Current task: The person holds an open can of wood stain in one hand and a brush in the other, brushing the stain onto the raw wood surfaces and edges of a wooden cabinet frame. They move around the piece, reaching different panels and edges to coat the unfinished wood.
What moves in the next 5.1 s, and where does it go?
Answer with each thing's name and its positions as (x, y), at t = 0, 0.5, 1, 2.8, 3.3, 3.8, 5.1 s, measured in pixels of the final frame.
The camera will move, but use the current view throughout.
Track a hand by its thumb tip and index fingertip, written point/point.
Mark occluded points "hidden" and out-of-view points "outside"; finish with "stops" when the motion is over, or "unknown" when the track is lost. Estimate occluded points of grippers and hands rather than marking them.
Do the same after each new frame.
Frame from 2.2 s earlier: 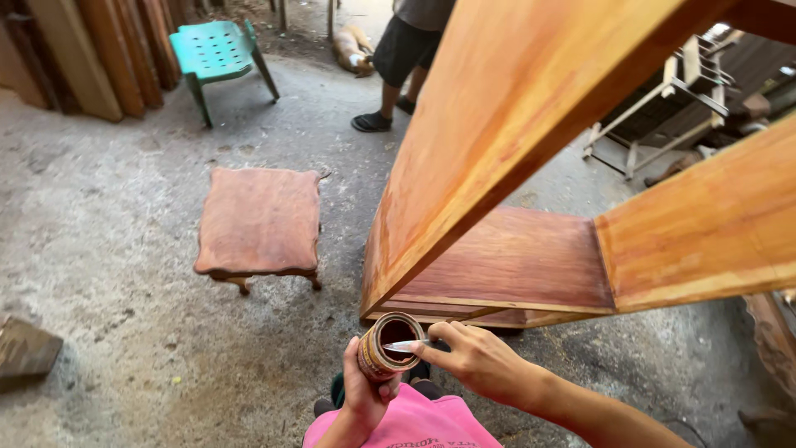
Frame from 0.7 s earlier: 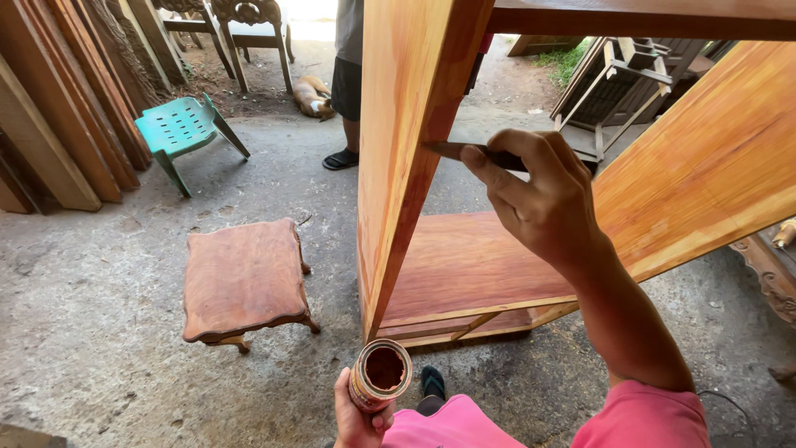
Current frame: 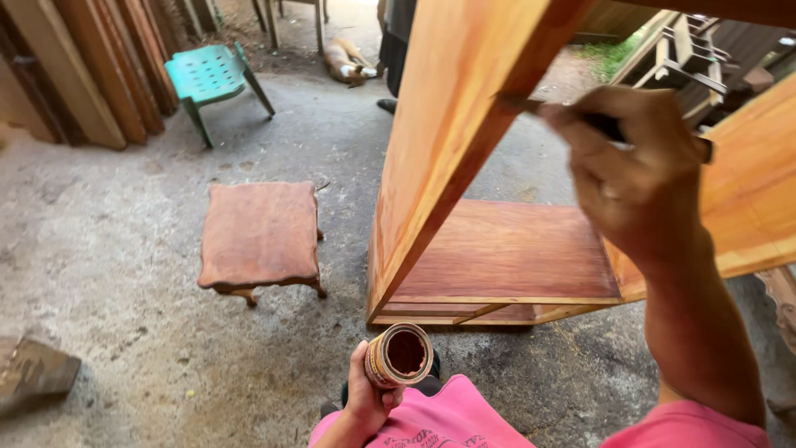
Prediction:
open yellow and brown tin can: (398, 357) (387, 352) (399, 350) hidden hidden hidden (370, 357)
small black-handled knife applicator: (585, 121) (444, 327) (422, 347) hidden hidden (438, 335) (458, 325)
right hand: (576, 120)/(546, 104) (460, 331)/(435, 324) (454, 363)/(415, 345) unknown

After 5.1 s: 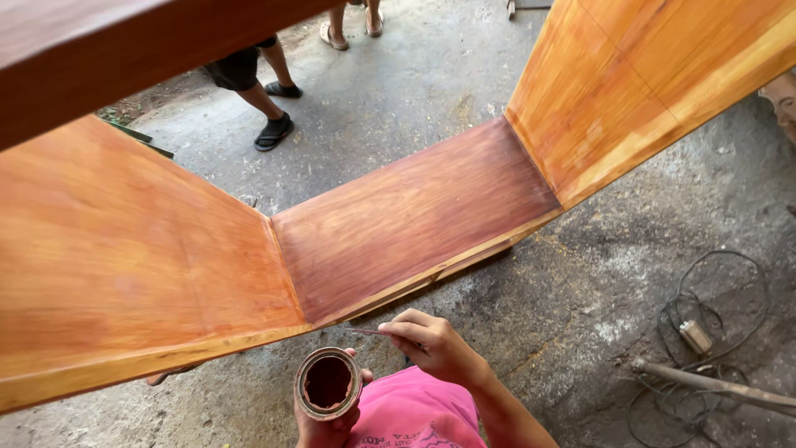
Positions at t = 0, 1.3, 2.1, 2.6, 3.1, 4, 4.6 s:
open yellow and brown tin can: (328, 386) (397, 328) (344, 348) (313, 360) (311, 393) (303, 407) outside
small black-handled knife applicator: (383, 333) (461, 278) (357, 280) (289, 376) (299, 388) (335, 318) (365, 367)
left hand: (308, 366)/(350, 352) (353, 330)/(389, 318) (299, 344)/(339, 337) (255, 376)/(293, 337) (249, 406)/(295, 357) (247, 420)/(297, 374) outside/(275, 422)
right hand: (394, 341)/(382, 328) (467, 283)/(460, 267) (370, 284)/(351, 271) (338, 379)/(287, 369) (326, 397)/(310, 375) (353, 319)/(323, 320) (377, 365)/(363, 356)

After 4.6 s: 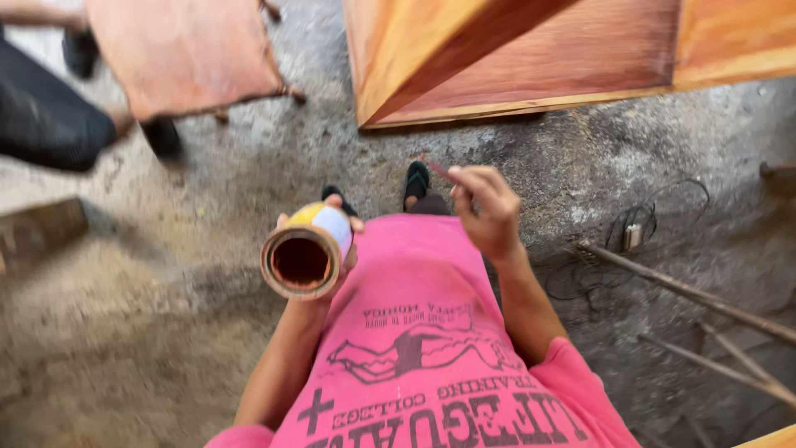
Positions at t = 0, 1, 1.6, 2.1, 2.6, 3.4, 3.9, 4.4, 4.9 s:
open yellow and brown tin can: (307, 250) (410, 214) (405, 176) (403, 187) (335, 227) (340, 251) (342, 249) (350, 270) (343, 306)
small black-handled knife applicator: (450, 178) (515, 128) (448, 123) (438, 130) (407, 105) (422, 166) (402, 177) (418, 215) (436, 228)
left hand: (278, 216)/(337, 202) (375, 207)/(409, 182) (361, 205)/(374, 165) (376, 226)/(376, 193) (319, 272)/(313, 234) (308, 284)/(312, 249) (312, 284)/(313, 248) (319, 301)/(321, 266) (308, 321)/(321, 282)
right hand: (461, 180)/(455, 166) (519, 131)/(513, 118) (457, 116)/(441, 120) (459, 109)/(431, 144) (429, 92)/(402, 104) (437, 158)/(414, 164) (423, 167)/(397, 177) (432, 206)/(407, 211) (462, 224)/(441, 222)

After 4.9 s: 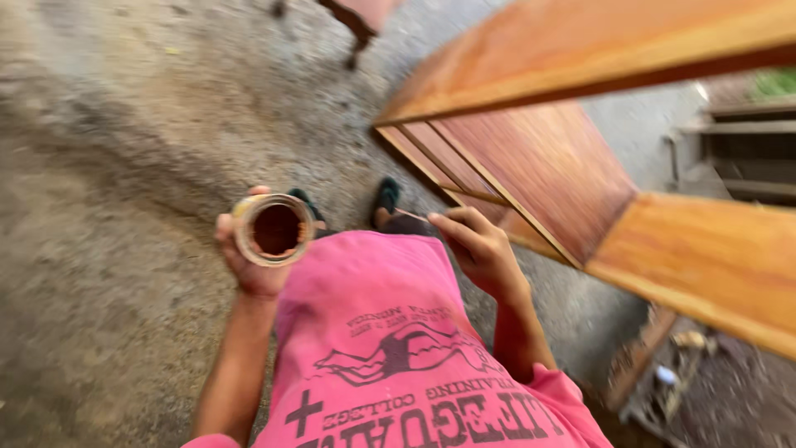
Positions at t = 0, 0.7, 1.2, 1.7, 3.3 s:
open yellow and brown tin can: (272, 228) (388, 223) (438, 229) (448, 233) (499, 252)
small black-handled knife applicator: (425, 220) (526, 172) (514, 210) (493, 222) hidden
left hand: (228, 213)/(271, 190) (338, 229)/(362, 202) (396, 240)/(406, 209) (406, 245)/(412, 210) (460, 272)/(459, 241)
right hand: (445, 234)/(437, 218) (538, 175)/(531, 166) (543, 210)/(518, 207) (506, 231)/(480, 217) unknown

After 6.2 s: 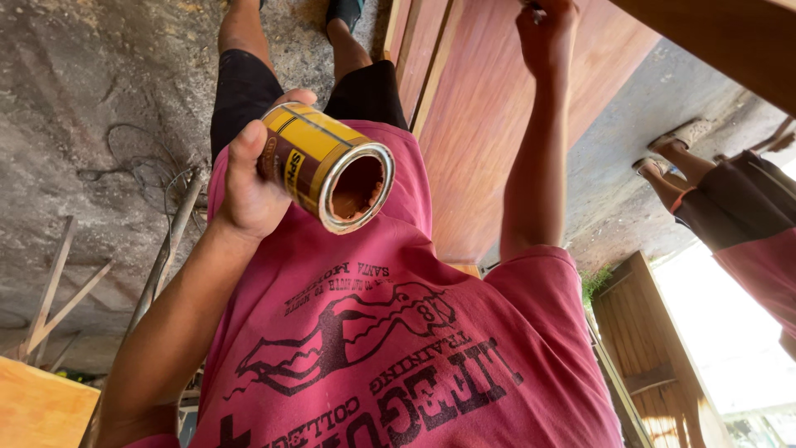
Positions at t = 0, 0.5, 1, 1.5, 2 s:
open yellow and brown tin can: (325, 165) (338, 152) (323, 157) (319, 160) (291, 170)
small black-handled knife applicator: (535, 10) (474, 54) (482, 52) (489, 34) (473, 106)
left hand: (245, 125)/(305, 100) (264, 104)/(322, 85) (247, 111)/(304, 90) (243, 115)/(302, 93) (221, 118)/(284, 103)
right hand: outside (478, 42)/(472, 26) (478, 45)/(473, 11) (490, 28)/(473, 3) (474, 108)/(475, 92)

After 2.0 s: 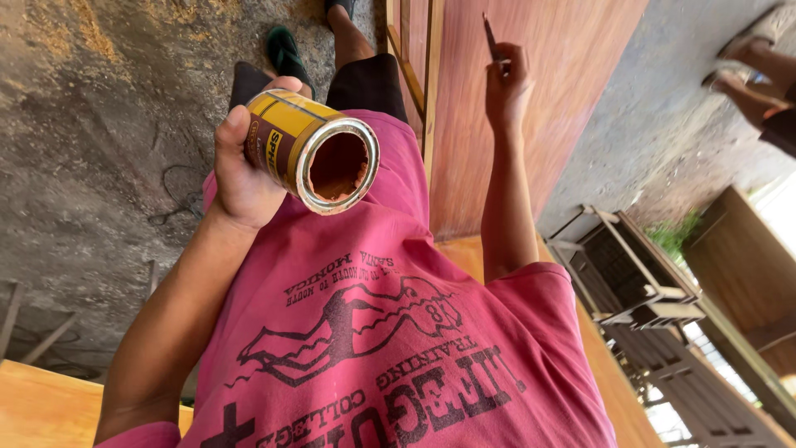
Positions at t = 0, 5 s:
open yellow and brown tin can: (311, 151) (340, 208)
left hand: (228, 106)/(290, 83) (278, 193)/(321, 166)

